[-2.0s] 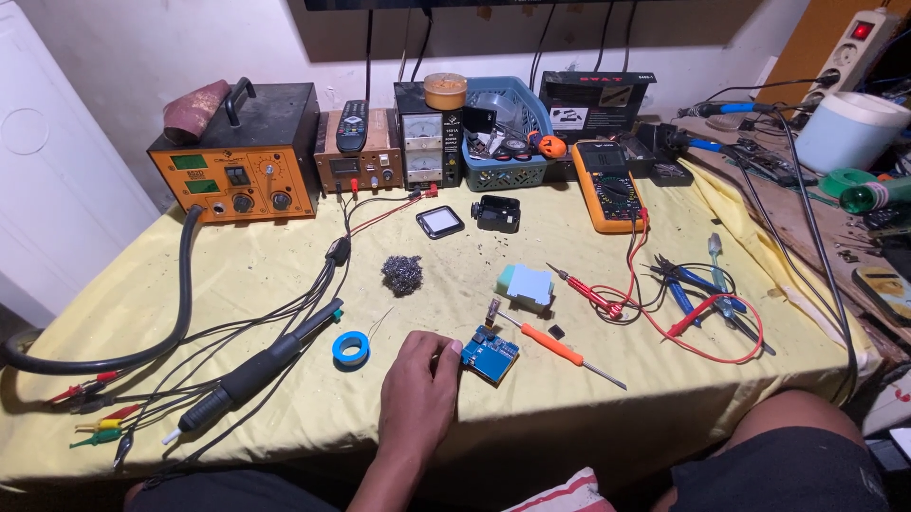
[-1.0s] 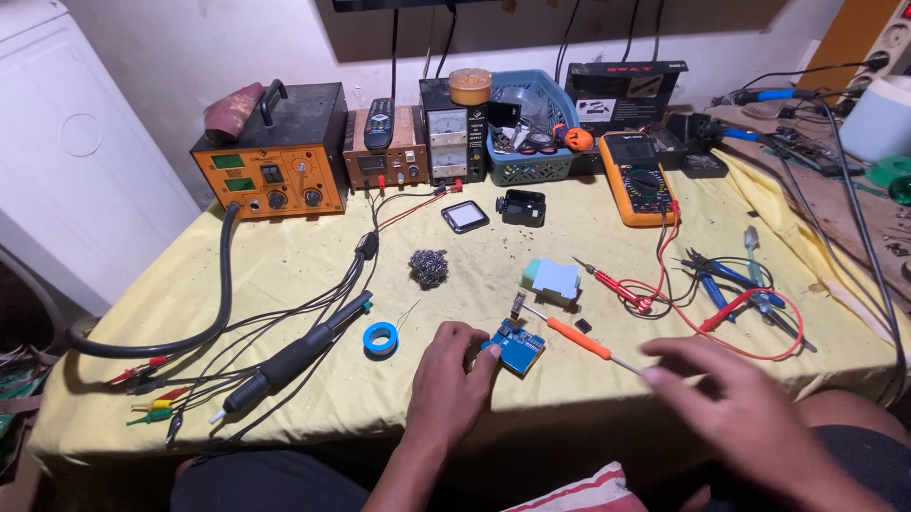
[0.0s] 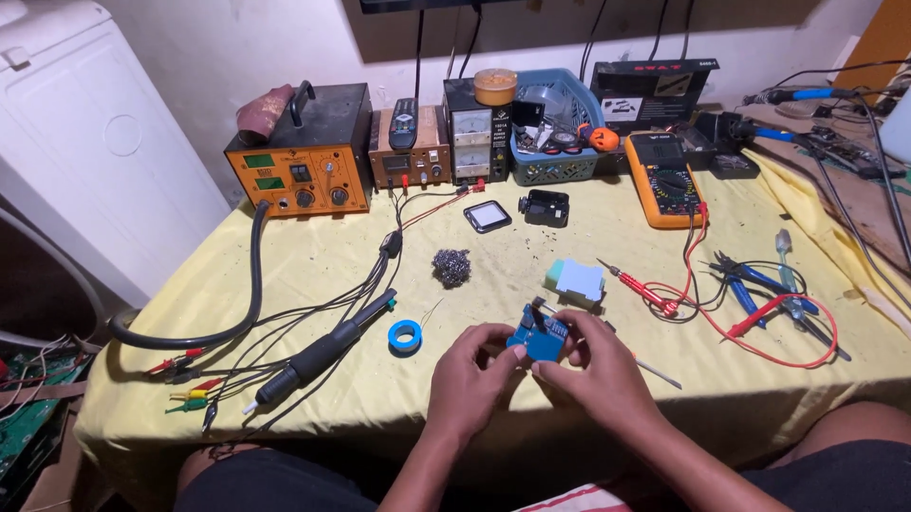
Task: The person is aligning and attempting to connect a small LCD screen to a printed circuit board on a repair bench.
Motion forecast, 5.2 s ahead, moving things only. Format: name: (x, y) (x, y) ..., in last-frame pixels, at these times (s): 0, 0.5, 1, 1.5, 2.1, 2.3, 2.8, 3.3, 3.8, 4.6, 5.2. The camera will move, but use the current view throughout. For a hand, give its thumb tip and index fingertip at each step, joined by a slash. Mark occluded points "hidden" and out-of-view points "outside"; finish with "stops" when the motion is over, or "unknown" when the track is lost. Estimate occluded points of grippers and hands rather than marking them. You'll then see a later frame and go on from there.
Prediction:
blue circuit board with attached battery and ribbon cable: (539, 337) (531, 337) (530, 338) (524, 342) stops
left hand: (520, 347)/(517, 338) (503, 337)/(506, 344) (514, 318)/(512, 311) (517, 312)/(514, 310) (506, 308)/(510, 320) stops
right hand: (539, 368)/(551, 324) (527, 363)/(538, 316) (528, 368)/(538, 321) (530, 374)/(535, 317) (529, 376)/(533, 317) (527, 377)/(533, 319) (532, 335)/(532, 317) (534, 330)/(531, 321) (535, 334)/(532, 322) (537, 339)/(537, 321) (542, 341)/(541, 322)

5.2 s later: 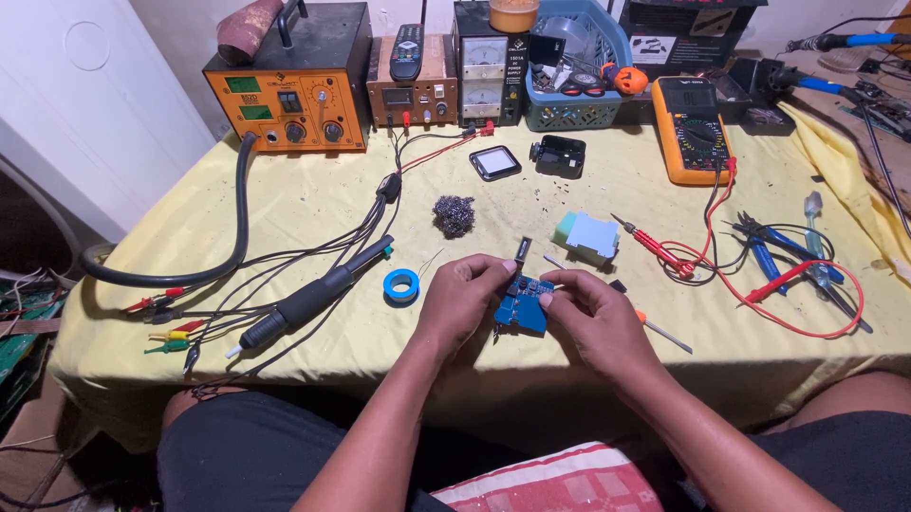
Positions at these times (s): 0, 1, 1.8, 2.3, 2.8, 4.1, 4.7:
blue circuit board with attached battery and ribbon cable: (522, 304) (541, 286) (555, 286) (543, 264) (540, 268) stops
left hand: (511, 265)/(519, 273) (541, 291)/(540, 268) (556, 309)/(568, 306) (506, 284)/(498, 262) (524, 294)/(528, 278) (517, 297)/(519, 280) (515, 296)/(518, 278)
right hand: (546, 298)/(545, 278) (560, 293)/(561, 268) (585, 277)/(574, 262) (577, 267)/(579, 256) (571, 282)/(565, 261) (566, 292)/(566, 265) (566, 292)/(566, 265)

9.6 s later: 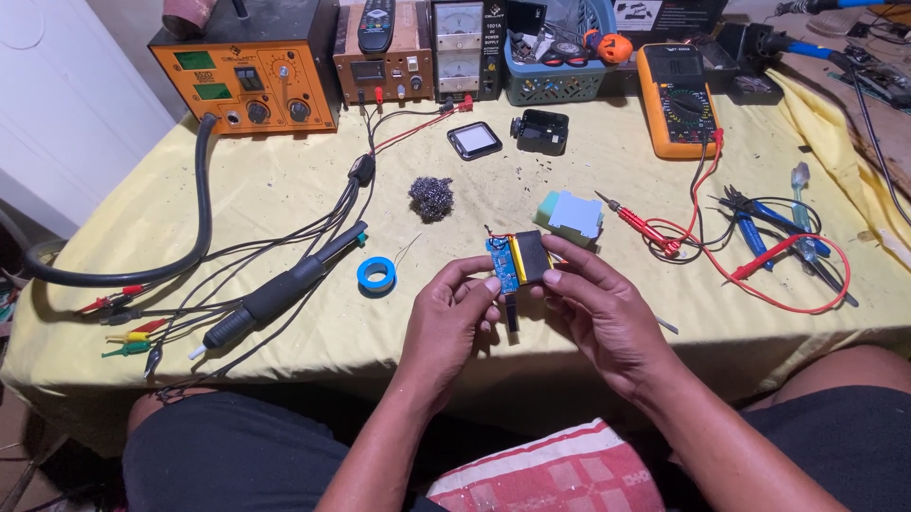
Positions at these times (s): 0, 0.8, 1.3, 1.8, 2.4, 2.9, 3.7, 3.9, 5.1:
blue circuit board with attached battery and ribbon cable: (518, 259) (518, 258) (518, 258) (519, 259) (519, 260) (516, 265) (515, 267) (510, 274) (502, 273)
left hand: (494, 286)/(498, 264) (494, 286)/(498, 263) (495, 287)/(498, 264) (495, 286)/(499, 265) (493, 285)/(496, 264) (496, 284)/(496, 273) (507, 271)/(486, 251) (507, 273)/(494, 261) (514, 292)/(493, 265)
right hand: (546, 281)/(546, 237) (547, 281)/(547, 238) (546, 281)/(547, 235) (545, 282)/(547, 236) (537, 291)/(546, 238) (521, 291)/(530, 246) (540, 264)/(524, 275) (533, 267)/(519, 286) (523, 274)/(507, 300)

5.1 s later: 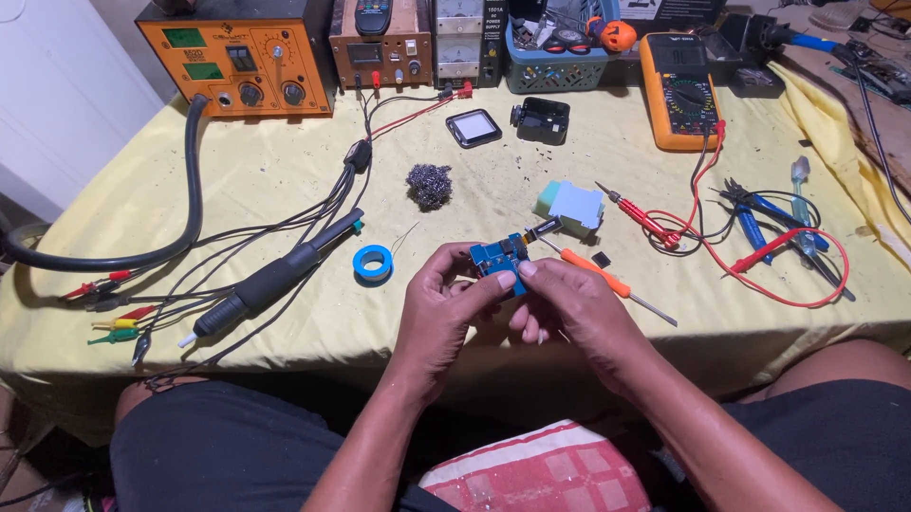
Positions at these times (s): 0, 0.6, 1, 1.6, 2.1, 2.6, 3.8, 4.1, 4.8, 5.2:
left hand: (514, 283)/(492, 256) (505, 269)/(482, 241) (504, 265)/(482, 242) (499, 278)/(492, 234) (499, 283)/(495, 239) (504, 274)/(491, 252) (493, 258)/(483, 252) (489, 258)/(484, 254) (479, 262)/(484, 261) (479, 264)/(484, 262)
right hand: (523, 264)/(506, 291) (520, 269)/(505, 274) (524, 279)/(519, 251) (532, 287)/(532, 242) (531, 290)/(530, 245) (528, 280)/(520, 257) (520, 273)/(507, 288) stops

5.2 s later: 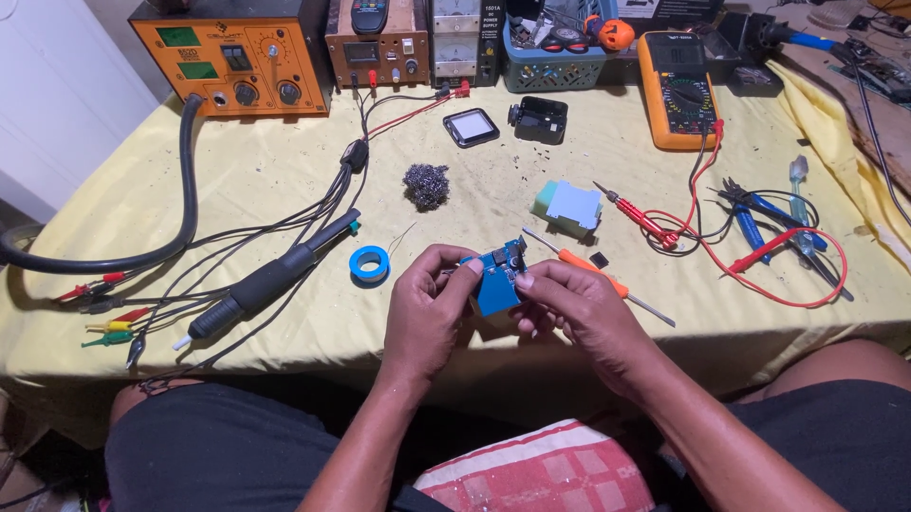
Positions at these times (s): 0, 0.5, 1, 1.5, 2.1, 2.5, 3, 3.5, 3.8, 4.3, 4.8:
blue circuit board with attached battery and ribbon cable: (497, 277) (493, 273) (508, 262) (504, 268) (507, 270) (498, 260) stops
left hand: (476, 265)/(482, 262) (492, 272)/(477, 252) (508, 284)/(482, 243) (495, 292)/(487, 236) (496, 290)/(487, 240) (487, 284)/(473, 234) stops
right hand: (516, 278)/(506, 290) (511, 281)/(499, 270) (531, 281)/(527, 243) (526, 291)/(526, 247) (532, 287)/(533, 235) (528, 294)/(517, 247) (533, 290)/(524, 248) (536, 286)/(530, 247) (535, 285)/(527, 250) (537, 283)/(526, 253) (526, 287)/(525, 254)

